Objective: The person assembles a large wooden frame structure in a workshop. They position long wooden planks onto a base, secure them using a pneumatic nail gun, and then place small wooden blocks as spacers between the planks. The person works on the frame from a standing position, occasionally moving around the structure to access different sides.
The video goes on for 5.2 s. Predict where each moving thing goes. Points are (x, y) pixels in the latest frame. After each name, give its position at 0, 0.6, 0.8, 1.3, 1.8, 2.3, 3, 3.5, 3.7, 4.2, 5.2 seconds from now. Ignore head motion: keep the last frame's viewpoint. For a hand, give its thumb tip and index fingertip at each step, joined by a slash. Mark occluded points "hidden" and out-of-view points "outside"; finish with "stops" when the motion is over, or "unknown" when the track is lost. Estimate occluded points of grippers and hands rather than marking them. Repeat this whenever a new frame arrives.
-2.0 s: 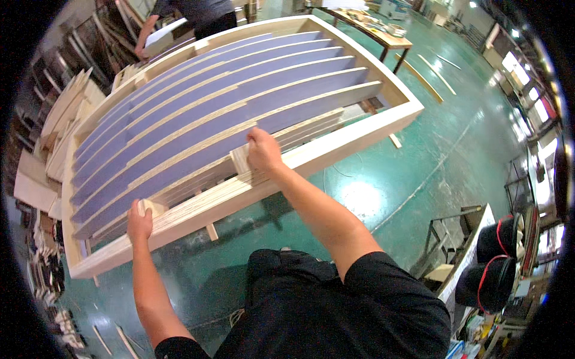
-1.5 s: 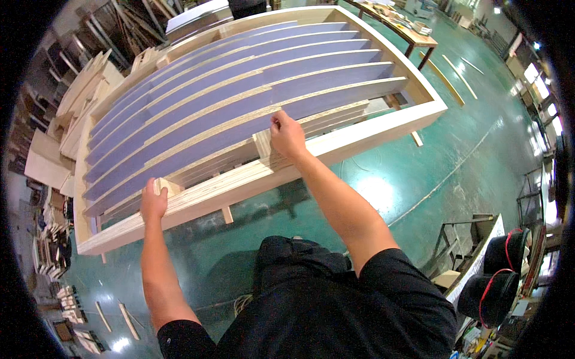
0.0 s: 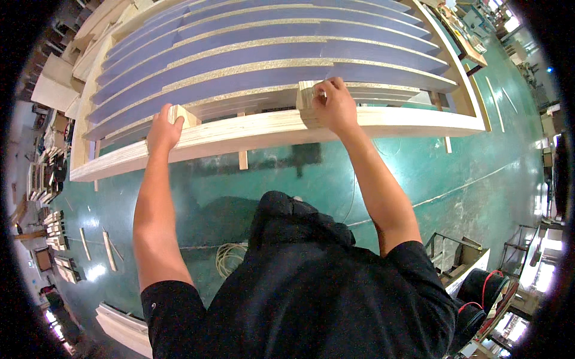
left hand: (180, 117)/(169, 104) (178, 118)/(167, 104) (179, 117)/(169, 103) (182, 116)/(171, 103) (181, 117)/(169, 104) (180, 117)/(169, 104) (180, 117)/(168, 103) (183, 120)/(169, 103) (191, 123)/(179, 109) (193, 129)/(182, 108) (207, 28)/(203, 2)
right hand: (319, 96)/(320, 89) (316, 96)/(318, 92) (317, 98)/(320, 94) (321, 94)/(325, 92) (320, 94)/(324, 91) (318, 95)/(322, 92) (318, 96)/(322, 90) (324, 99)/(326, 85) (321, 100)/(325, 82) (323, 102)/(328, 87) (325, 4)/outside

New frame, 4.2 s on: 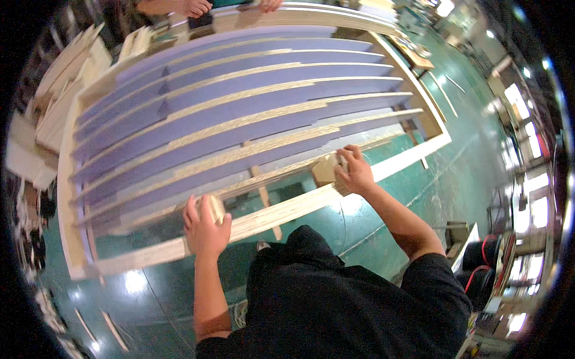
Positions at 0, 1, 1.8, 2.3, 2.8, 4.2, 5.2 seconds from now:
long purple-faced wooden plank: hidden (273, 35) (254, 131) (244, 177) (244, 176) (261, 161) (231, 161)
long purple-faced wooden plank: hidden hidden hidden hidden hidden (261, 17) (224, 136)
left hand: (225, 217)/(204, 197) (229, 109)/(226, 78) (226, 142)/(227, 131) (226, 192)/(219, 187) (225, 193)/(219, 184) (224, 200)/(214, 184) (234, 147)/(223, 134)
right hand: (338, 168)/(339, 153) (325, 71)/(327, 40) (339, 116)/(340, 107) (310, 159)/(309, 155) (303, 160)/(298, 155) (315, 165)/(309, 143) (336, 116)/(330, 110)

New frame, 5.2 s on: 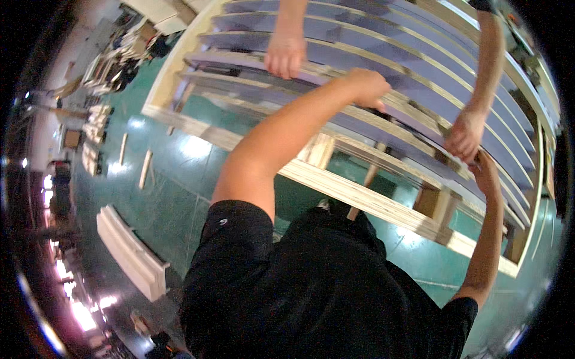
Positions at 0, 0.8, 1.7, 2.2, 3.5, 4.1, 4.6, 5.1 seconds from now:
long purple-faced wooden plank: (368, 122) (368, 122) (427, 149) (381, 136) (350, 120) (372, 128) (375, 127) (383, 130)
long purple-faced wooden plank: (377, 97) (410, 133) (435, 143) (383, 127) (349, 109) (375, 118) (396, 124) (402, 127)
left hand: (380, 114)/(378, 95) (375, 129)/(376, 113) (365, 125)/(374, 110) (373, 131)/(380, 121) (252, 88)/(253, 85) (247, 87)/(246, 83) (250, 99)/(254, 79) (264, 102)/(266, 84)
right hand: (472, 164)/(472, 154) (465, 180)/(472, 174) (480, 191)/(489, 194) (474, 190)/(484, 189) (467, 182)/(470, 163) (465, 181)/(468, 161) (439, 158)/(443, 141) (443, 160)/(448, 144)

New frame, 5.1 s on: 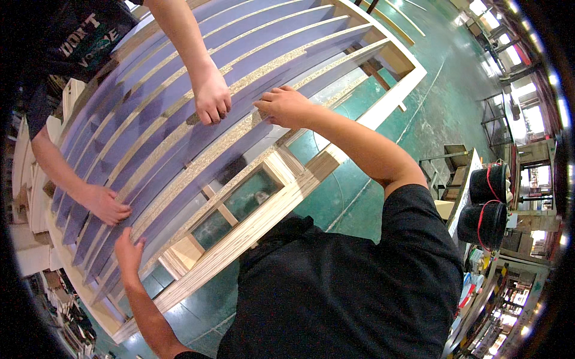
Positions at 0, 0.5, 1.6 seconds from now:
long purple-faced wooden plank: (216, 157) (199, 183) (208, 172)
long purple-faced wooden plank: (211, 151) (193, 176) (203, 164)
left hand: (142, 242)/(130, 230) (151, 238)/(140, 227) (155, 234)/(143, 217)
right hand: (268, 121)/(257, 107) (285, 112)/(272, 100) (293, 113)/(280, 97)

